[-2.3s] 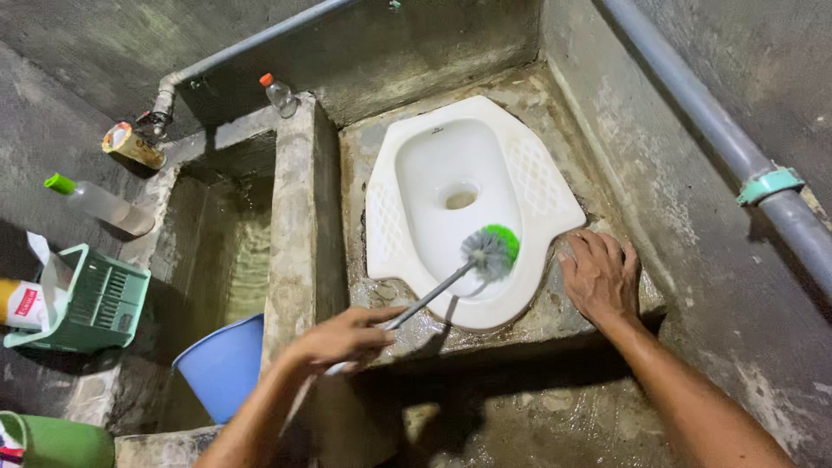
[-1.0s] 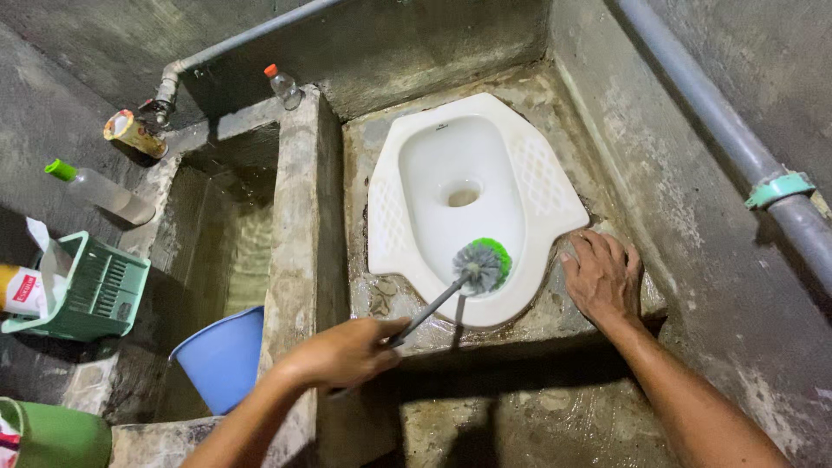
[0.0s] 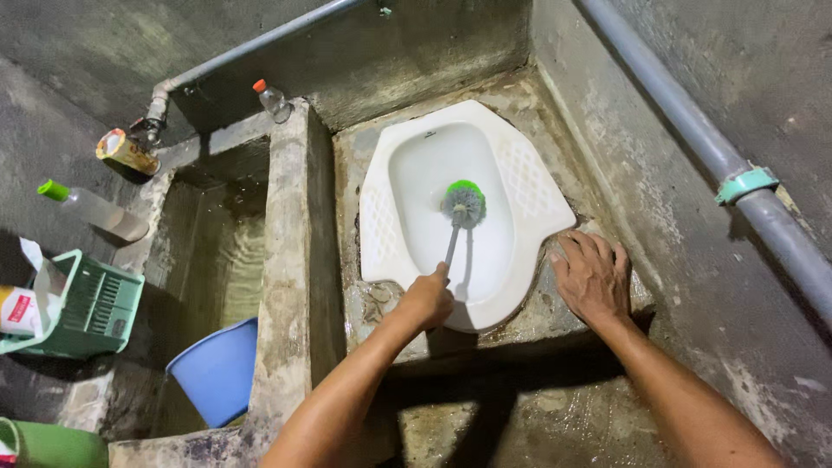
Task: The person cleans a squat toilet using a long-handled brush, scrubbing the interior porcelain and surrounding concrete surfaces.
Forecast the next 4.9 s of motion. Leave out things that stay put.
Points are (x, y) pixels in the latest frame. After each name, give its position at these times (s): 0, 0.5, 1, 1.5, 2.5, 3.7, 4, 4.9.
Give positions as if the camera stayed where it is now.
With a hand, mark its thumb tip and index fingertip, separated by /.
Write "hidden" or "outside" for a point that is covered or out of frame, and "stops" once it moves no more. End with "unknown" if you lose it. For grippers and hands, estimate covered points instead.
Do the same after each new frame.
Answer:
gray and green toilet brush: (455, 234) (452, 296) (442, 264) (461, 298) (460, 251) (498, 301) (463, 259) (463, 247)
left hand: (444, 297)/(443, 272) (413, 372)/(420, 337) (444, 308)/(449, 309) (482, 340)/(484, 344) (405, 305)/(404, 285) (421, 311)/(412, 286) (423, 307)/(419, 289) (422, 304)/(420, 286)
right hand: (557, 257)/(565, 238) (554, 263)/(562, 245) (556, 263)/(564, 244) (480, 344)/(490, 321) (502, 293)/(500, 276) (600, 356)/(590, 326) (507, 307)/(503, 278) (503, 295)/(495, 265)

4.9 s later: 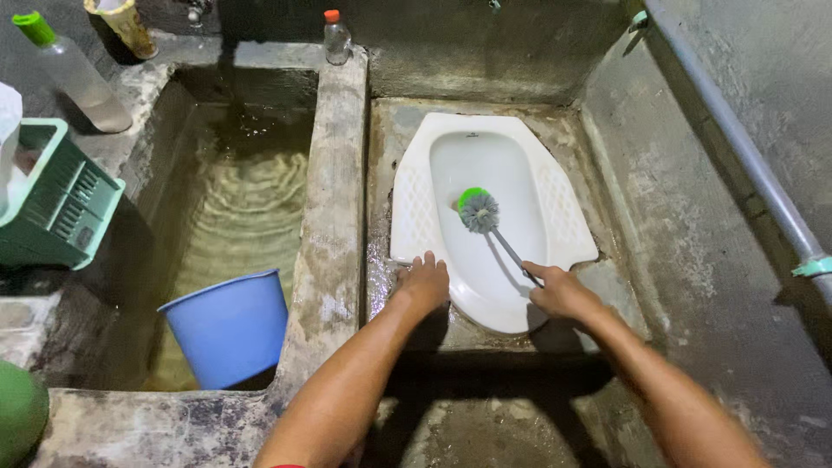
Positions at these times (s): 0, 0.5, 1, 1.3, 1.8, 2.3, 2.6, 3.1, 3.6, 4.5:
gray and green toilet brush: (503, 242) (525, 276) (526, 284) (515, 261) (533, 290) (503, 241) (542, 297) (497, 241) (508, 261) (492, 251)
right hand: (536, 295)/(528, 267) (587, 336)/(569, 307) (608, 359)/(582, 316) (569, 325)/(554, 294) (611, 362)/(580, 313) (536, 297)/(522, 267) (628, 374)/(595, 329) (529, 295)/(518, 265) (560, 329)/(547, 295) (533, 321)/(525, 285)

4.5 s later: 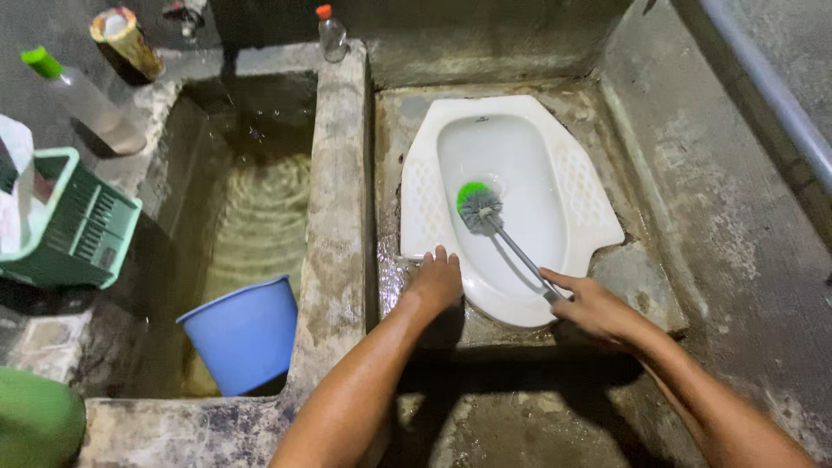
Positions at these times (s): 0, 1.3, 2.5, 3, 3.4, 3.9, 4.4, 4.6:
gray and green toilet brush: (508, 241) (546, 275) (528, 257) (504, 189) (513, 172) (488, 184) (544, 279) (536, 263)
right hand: (555, 314)/(546, 275) (624, 353)/(597, 306) (616, 332)/(594, 293) (536, 245)/(528, 217) (510, 221)/(515, 196) (507, 236)/(503, 208) (631, 356)/(608, 315) (616, 333)/(596, 295)

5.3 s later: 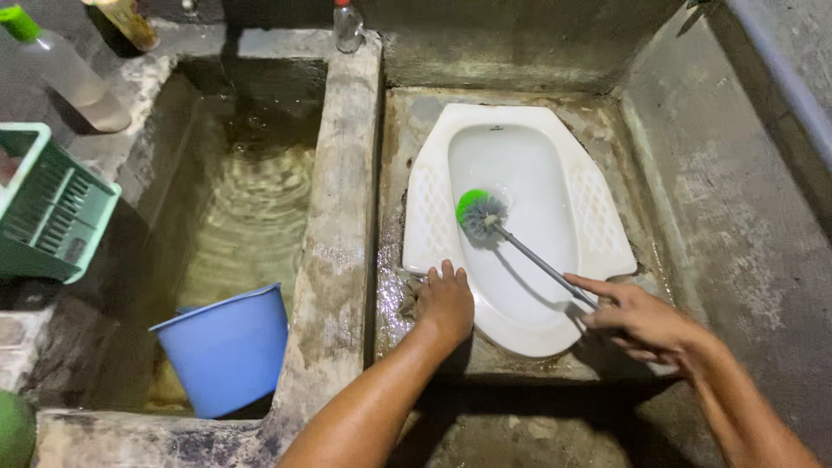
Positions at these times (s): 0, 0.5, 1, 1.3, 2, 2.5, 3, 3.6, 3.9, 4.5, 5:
gray and green toilet brush: (520, 246) (503, 228) (518, 269) (501, 240) (495, 220) (525, 199) (514, 193) (513, 205) (533, 212) (534, 208) (520, 222)
right hand: (576, 315)/(566, 275) (521, 269)/(519, 239) (574, 346)/(561, 299) (523, 295)/(524, 258) (517, 277)/(517, 242) (516, 246)/(532, 220) (509, 246)/(527, 220) (511, 252)/(527, 228) (521, 263)/(540, 241) (520, 262)/(539, 239) (520, 265)/(533, 245)

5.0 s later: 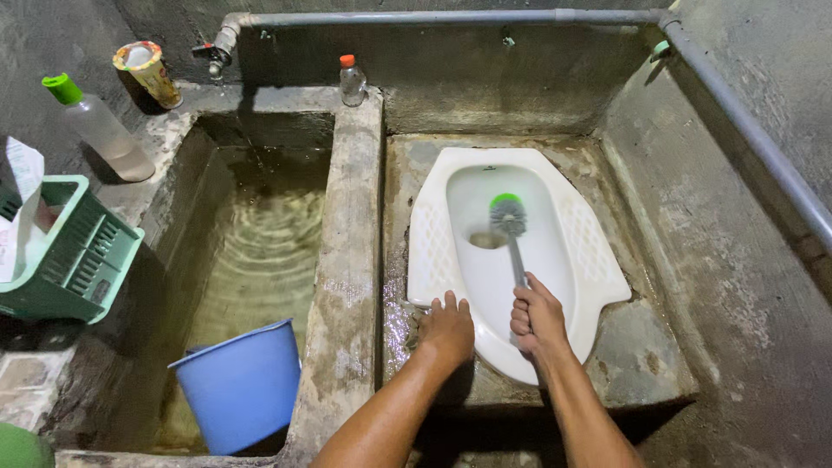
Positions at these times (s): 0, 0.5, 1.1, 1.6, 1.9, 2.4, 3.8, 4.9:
gray and green toilet brush: (514, 251) (488, 252) (510, 234) (494, 231) (491, 230) (484, 234) (511, 233) (526, 245)
right hand: (516, 292)/(527, 273) (494, 290)/(502, 269) (505, 277)/(519, 256) (492, 276)/(504, 253) (490, 274)/(501, 250) (488, 276)/(497, 250) (499, 277)/(517, 254) (520, 290)/(534, 272)

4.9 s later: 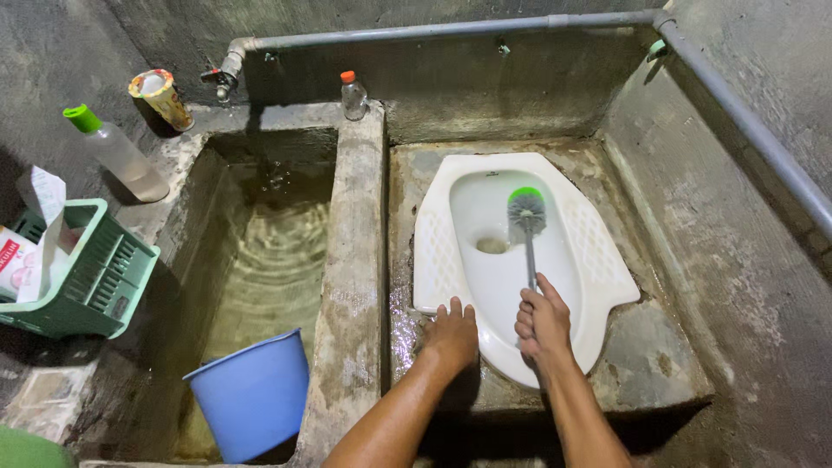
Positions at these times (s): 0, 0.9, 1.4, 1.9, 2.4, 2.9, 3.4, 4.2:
gray and green toilet brush: (529, 250) (501, 234) (514, 257) (498, 266) (486, 250) (511, 275) (500, 256) (501, 263)
right hand: (524, 295)/(539, 277) (489, 280)/(505, 258) (508, 296)/(521, 275) (522, 314)/(519, 287) (502, 301)/(503, 273) (556, 340)/(552, 305) (530, 308)/(527, 277) (523, 306)/(521, 280)

